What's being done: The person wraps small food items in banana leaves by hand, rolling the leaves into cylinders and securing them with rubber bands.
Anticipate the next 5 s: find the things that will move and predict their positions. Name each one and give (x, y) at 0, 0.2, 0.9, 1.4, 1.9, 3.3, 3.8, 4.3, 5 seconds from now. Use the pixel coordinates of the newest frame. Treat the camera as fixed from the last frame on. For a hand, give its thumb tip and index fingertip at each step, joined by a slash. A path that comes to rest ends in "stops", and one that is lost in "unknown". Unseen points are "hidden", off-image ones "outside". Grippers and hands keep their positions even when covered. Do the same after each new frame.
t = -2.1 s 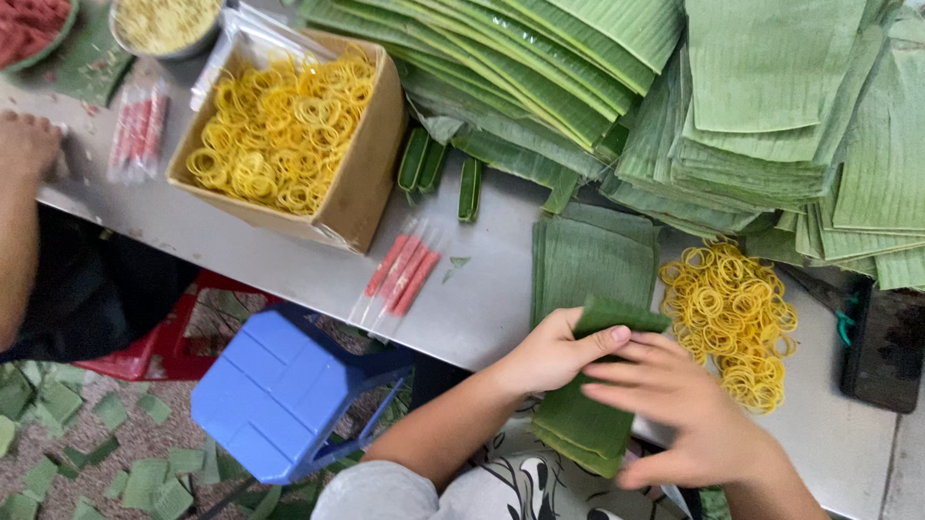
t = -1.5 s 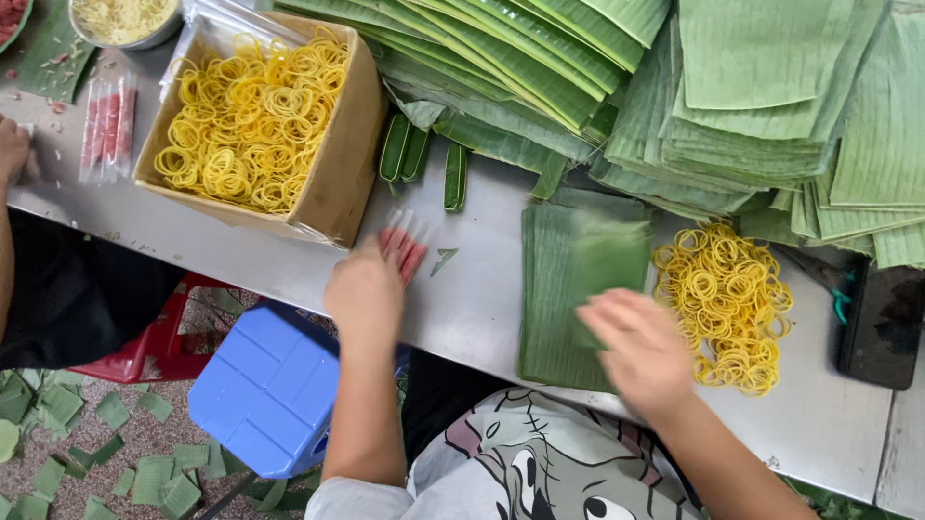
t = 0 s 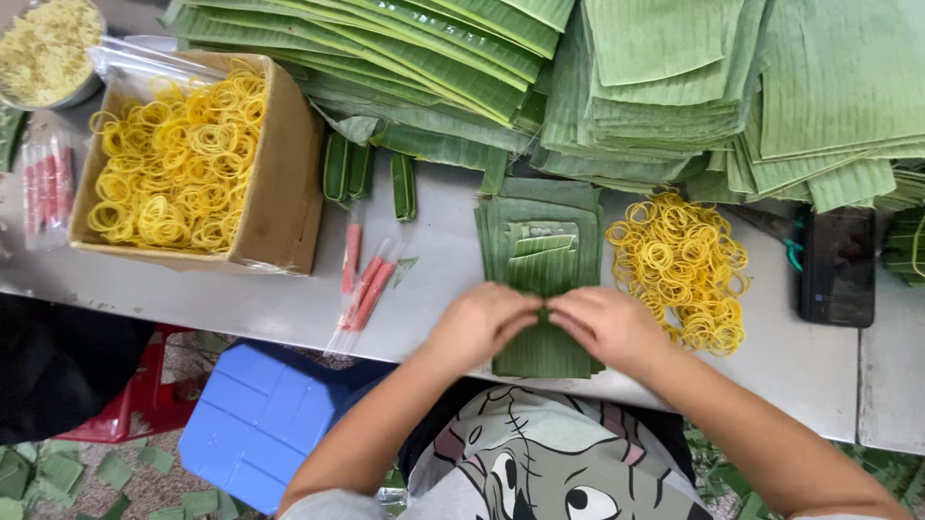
banana leaf wrapper: (543, 272) (549, 265) (549, 241) (547, 318) (554, 317) (535, 215) (554, 283) (567, 299) (587, 322)
left hand: (534, 323)/(535, 304) (534, 320)/(536, 301) (535, 273)/(538, 259) (537, 377)/(536, 367) (538, 341)/(534, 321) (530, 238)/(525, 198) (550, 290)/(564, 248) (572, 293)/(580, 244) (573, 322)/(603, 274)
right hand: (550, 323)/(549, 302) (559, 330)/(557, 301) (563, 282)/(551, 259) (566, 353)/(556, 322) (563, 348)/(559, 318) (555, 234)/(548, 196) (573, 291)/(568, 227) (558, 341)/(572, 261) (574, 326)/(572, 296)

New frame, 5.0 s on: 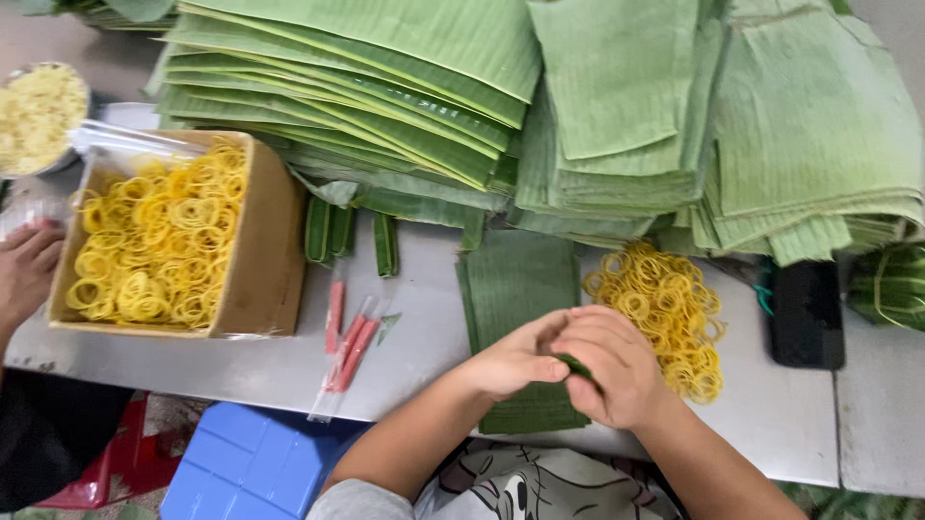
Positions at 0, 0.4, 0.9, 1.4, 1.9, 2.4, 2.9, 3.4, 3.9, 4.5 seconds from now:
banana leaf wrapper: (574, 367) (572, 338) (582, 326) (569, 330) (560, 331) (551, 343) (539, 297) (516, 293) (505, 275) (533, 289)
yellow rubber band: hidden hidden hidden hidden (670, 292) (590, 289) (531, 305) (541, 341) (544, 324) (559, 294)
left hand: (560, 366)/(588, 318) (553, 333)/(580, 337) (558, 363)/(589, 291) (573, 376)/(560, 280) (563, 382)/(551, 277) (545, 399)/(559, 289) (530, 346)/(548, 262) (529, 347)/(532, 255) (523, 311)/(505, 243) (555, 320)/(498, 252)
right hand: (561, 372)/(558, 342) (548, 350)/(557, 322) (607, 303)/(592, 290) (609, 291)/(609, 284) (662, 288)/(667, 281) (595, 293)/(579, 293) (540, 351)/(548, 345) (578, 365)/(582, 356) (610, 404)/(596, 403) (620, 286)/(584, 256)

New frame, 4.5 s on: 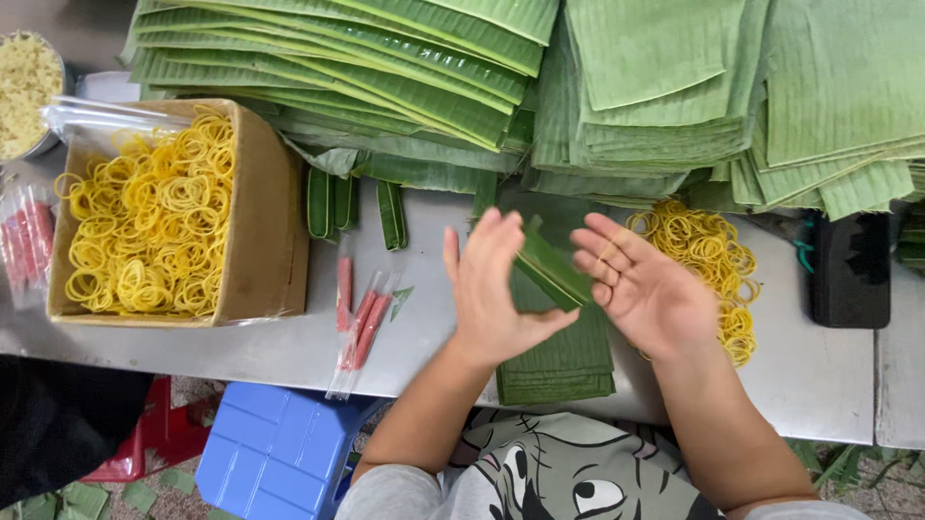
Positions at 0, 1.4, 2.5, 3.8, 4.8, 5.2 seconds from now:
banana leaf wrapper: (551, 270) (363, 195) (363, 210) stops
banana leaf wrapper: hidden hidden (369, 237) (391, 256) (565, 378) (558, 273)
large banana leaf sheet: (846, 79) (888, 80) (731, 175) (849, 113) (778, 163) (778, 163)
yellow rubber band: (578, 272) (363, 190) hidden hidden hidden hidden
left hand: (574, 300)/(511, 232) (396, 254)/(362, 206) (378, 229)/(380, 221) (406, 286)/(426, 207) (579, 377)/(573, 359) (368, 300)/(349, 300)
right hand: (646, 261)/(604, 228) (808, 146)/(826, 122) (750, 273)/(701, 244) (823, 190)/(794, 195) (572, 343)/(592, 336) (569, 327)/(547, 312)

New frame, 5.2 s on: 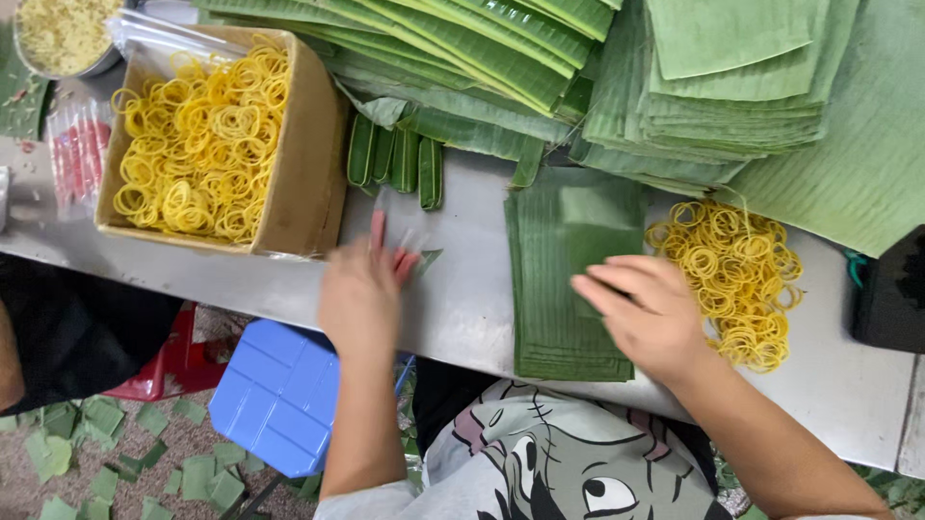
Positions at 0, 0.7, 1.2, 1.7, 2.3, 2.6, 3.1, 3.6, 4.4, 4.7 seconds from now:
banana leaf wrapper: (600, 243) (576, 241) (575, 243) (580, 226) (575, 219) (574, 207) (576, 283) (596, 307) (597, 274) (598, 265)
plastic-wrapped pink meat stick: (377, 234) (554, 277) (569, 286) hidden hidden hidden hidden hidden hidden hidden
left hand: (398, 250)/(379, 249) (552, 275)/(557, 266) (543, 285)/(527, 289) (566, 274)/(573, 244) (563, 265)/(557, 254) (555, 233)/(561, 218) (553, 345)/(563, 328) (561, 327)/(568, 312) (590, 288)/(588, 266) (584, 287)/(586, 268)
right hand: (603, 300)/(583, 281) (587, 306)/(576, 275) (590, 293)/(610, 298) (589, 284)/(586, 263) (590, 268)/(584, 244) (595, 241)/(584, 215) (595, 308)/(588, 279) (604, 354)/(589, 276) (604, 290)/(604, 265) (605, 282)/(603, 257)

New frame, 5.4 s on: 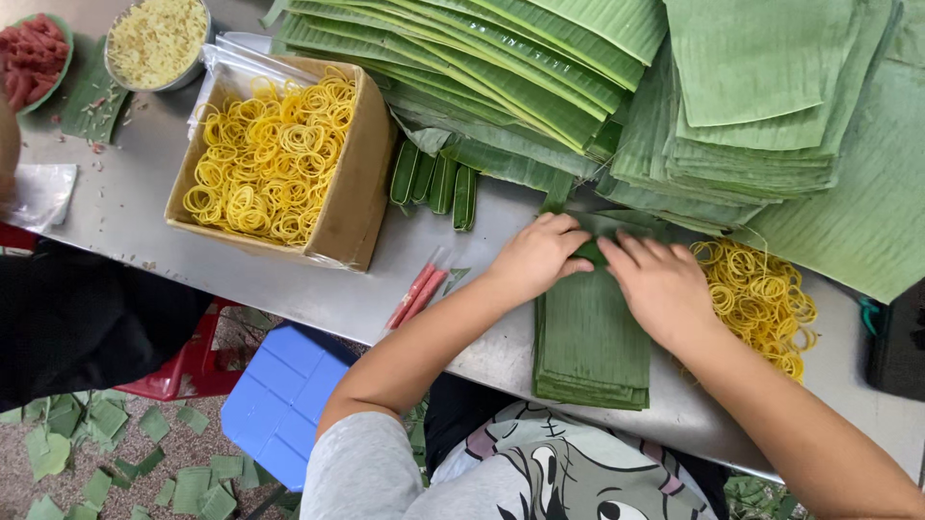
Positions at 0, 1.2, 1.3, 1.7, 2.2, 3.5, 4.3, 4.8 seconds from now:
banana leaf wrapper: (591, 248) (585, 299) (595, 313) (610, 328) (621, 330) (660, 384) (366, 177) (281, 250)
cardboard box of rubber bands: (279, 162) (279, 162) (279, 162) (279, 162) (279, 162) (279, 162) (279, 145) (248, 204)
left hand: (587, 268)/(585, 238) (606, 295)/(603, 248) (615, 321)/(612, 257) (613, 362)/(620, 270) (629, 369)/(612, 271) (641, 421)/(666, 320) (406, 200)/(316, 145) (320, 270)/(243, 242)
right hand: (616, 276)/(608, 243) (679, 389)/(689, 324) (643, 397)/(648, 324) (599, 391)/(615, 316) (636, 368)/(627, 305) (680, 339)/(667, 333) (743, 316)/(751, 315) (758, 304)/(760, 301)

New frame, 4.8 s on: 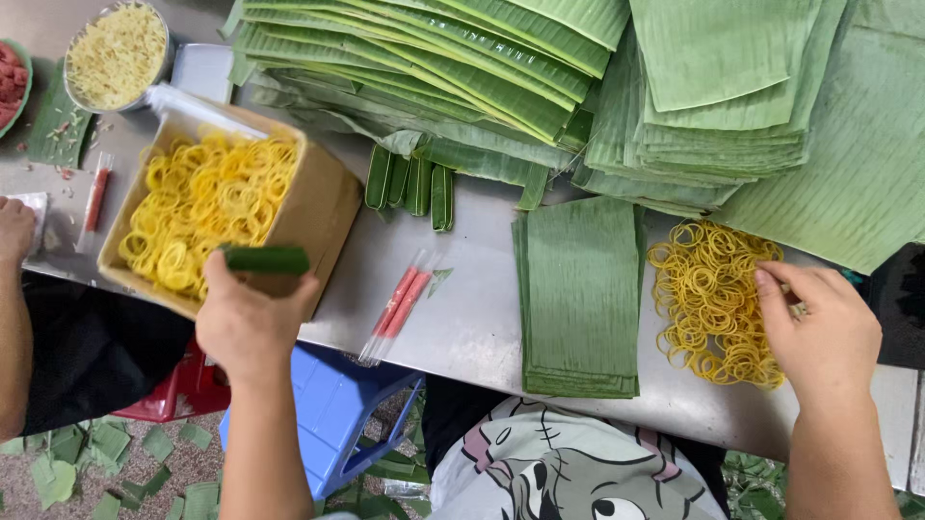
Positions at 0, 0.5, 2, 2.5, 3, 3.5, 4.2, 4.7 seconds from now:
banana leaf wrapper: (266, 260) (227, 286) (274, 269) (292, 294) (265, 274) (583, 323) (557, 285) (544, 305)
cardboard box of rubber bands: (228, 214) (203, 259) (210, 256) (224, 276) (232, 281) (219, 288) stops
yellow rubber band: (792, 299) (774, 289) (687, 285) (695, 285) (676, 304) (603, 304) (572, 328) (562, 327)
left hand: (309, 277)/(224, 256) (280, 299)/(174, 279) (319, 272)/(218, 266) (330, 302)/(232, 287) (317, 285)/(200, 273) (582, 374)/(584, 271) (570, 330)/(537, 240) (577, 337)/(509, 260)
right hand: (765, 281)/(767, 277) (753, 269)/(758, 269) (695, 283)/(678, 284) (701, 284)/(685, 282) (681, 301)/(672, 289) (613, 322)/(614, 306) (600, 376)/(604, 374) (665, 355)/(616, 342)

